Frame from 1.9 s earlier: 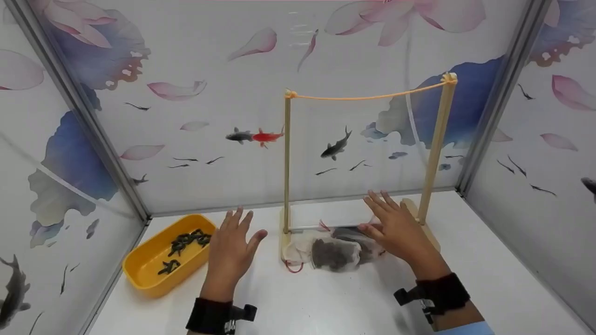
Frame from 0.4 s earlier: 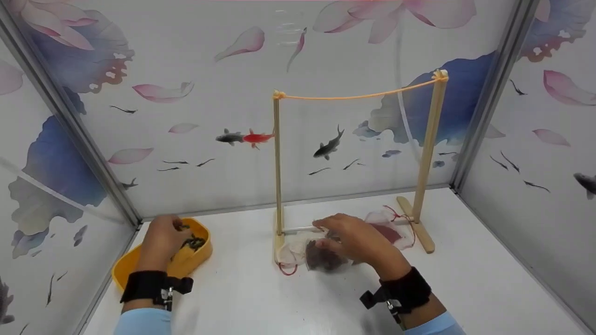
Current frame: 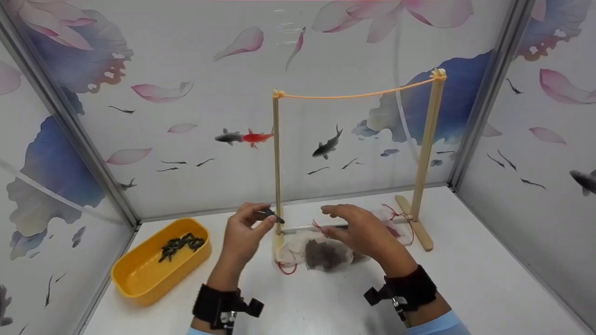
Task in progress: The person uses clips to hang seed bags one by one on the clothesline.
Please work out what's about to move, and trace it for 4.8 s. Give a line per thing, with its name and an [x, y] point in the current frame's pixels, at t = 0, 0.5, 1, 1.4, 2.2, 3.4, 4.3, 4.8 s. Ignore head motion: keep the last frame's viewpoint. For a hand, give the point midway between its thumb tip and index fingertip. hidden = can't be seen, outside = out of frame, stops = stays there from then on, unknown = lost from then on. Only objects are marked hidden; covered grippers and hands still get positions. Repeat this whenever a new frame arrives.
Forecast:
dark green clip: [271, 215] [308, 219] [320, 211] [327, 206] [332, 204] [317, 92] [305, 106] [317, 84]
mesh bag of white seeds: [292, 251] [292, 251] [292, 251] [293, 251] [290, 244] [295, 132] [303, 141] [306, 135]
left hand: [278, 212] [312, 216] [308, 226] [286, 263] [291, 223] [295, 109] [303, 111] [300, 105]
right hand: [326, 221] [322, 221] [333, 213] [339, 211] [345, 206] [331, 86] [316, 102] [330, 81]

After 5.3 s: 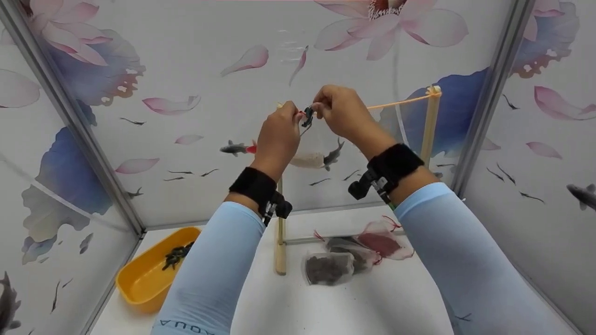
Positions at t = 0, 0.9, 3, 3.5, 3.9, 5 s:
dark green clip: [308, 116] [311, 135] stops
dark green clip: hidden hidden hidden [215, 218] [279, 221] [325, 239]
mesh bag of white seeds: [308, 151] [309, 165] stops
left hand: [304, 118] [291, 168] unknown
right hand: [317, 108] [364, 178] [427, 254] [427, 254] [420, 237] [334, 239]

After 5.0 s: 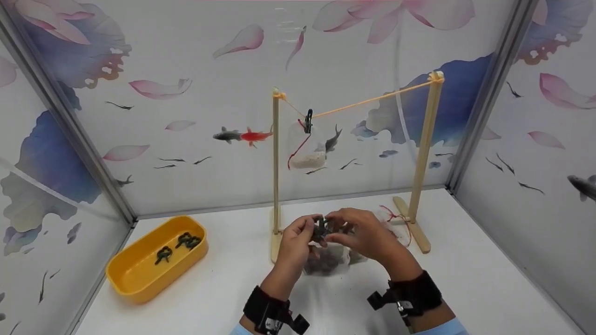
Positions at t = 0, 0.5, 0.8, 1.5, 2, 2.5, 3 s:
dark green clip: [321, 229] [338, 213] [338, 216] [347, 199] [319, 114] [303, 101] [298, 110]
mesh bag of dark brown seeds: [325, 262] [333, 259] [334, 260] [297, 221] [283, 156] [287, 140] [289, 143]
left hand: [324, 221] [341, 267] [336, 270] [296, 205] [282, 133] [289, 111] [291, 116]
right hand: [331, 229] [348, 214] [348, 214] [359, 193] [333, 111] [312, 94] [304, 105]

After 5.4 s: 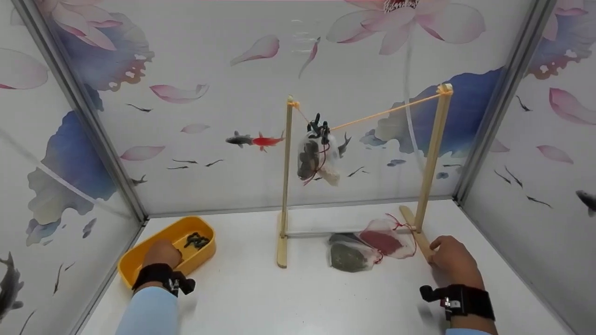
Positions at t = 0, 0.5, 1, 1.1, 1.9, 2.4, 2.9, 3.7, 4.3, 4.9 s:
dark green clip: hidden [179, 229] [236, 201] [254, 203] [334, 220] [356, 208] [367, 207] [367, 197] [366, 120] [349, 124]
mesh bag of green seeds: [351, 257] [351, 257] [351, 257] [351, 257] [351, 257] [351, 257] [364, 257] [350, 234] [346, 172] [342, 167]

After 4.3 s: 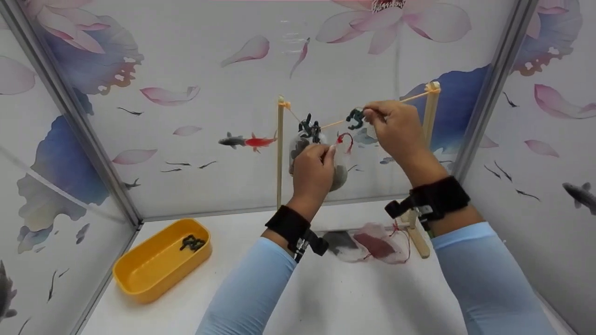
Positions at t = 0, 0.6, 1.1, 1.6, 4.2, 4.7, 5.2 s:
dark green clip: [357, 118] [340, 123] [339, 128] [339, 136] stops
dark green clip: [188, 242] [188, 242] [188, 242] [188, 242] hidden [177, 232] [230, 213]
right hand: [367, 112] [350, 112] [345, 121] [343, 134] [427, 247] [428, 246] unknown

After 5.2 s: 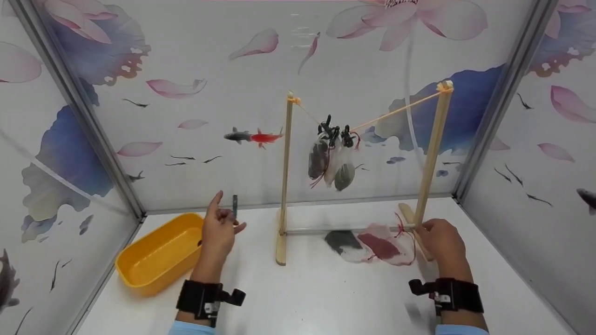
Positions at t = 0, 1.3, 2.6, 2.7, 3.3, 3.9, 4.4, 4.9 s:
dark green clip: [234, 208] [326, 218] [347, 205] [349, 204] [350, 204] [355, 161] [326, 110] [321, 121]
mesh bag of black seeds: [344, 242] hidden [338, 241] [336, 240] [316, 224] [298, 167] [302, 154] [306, 156]
left hand: [235, 204] [326, 220] [352, 260] [351, 257] [317, 210] [297, 144] [306, 123] [307, 125]

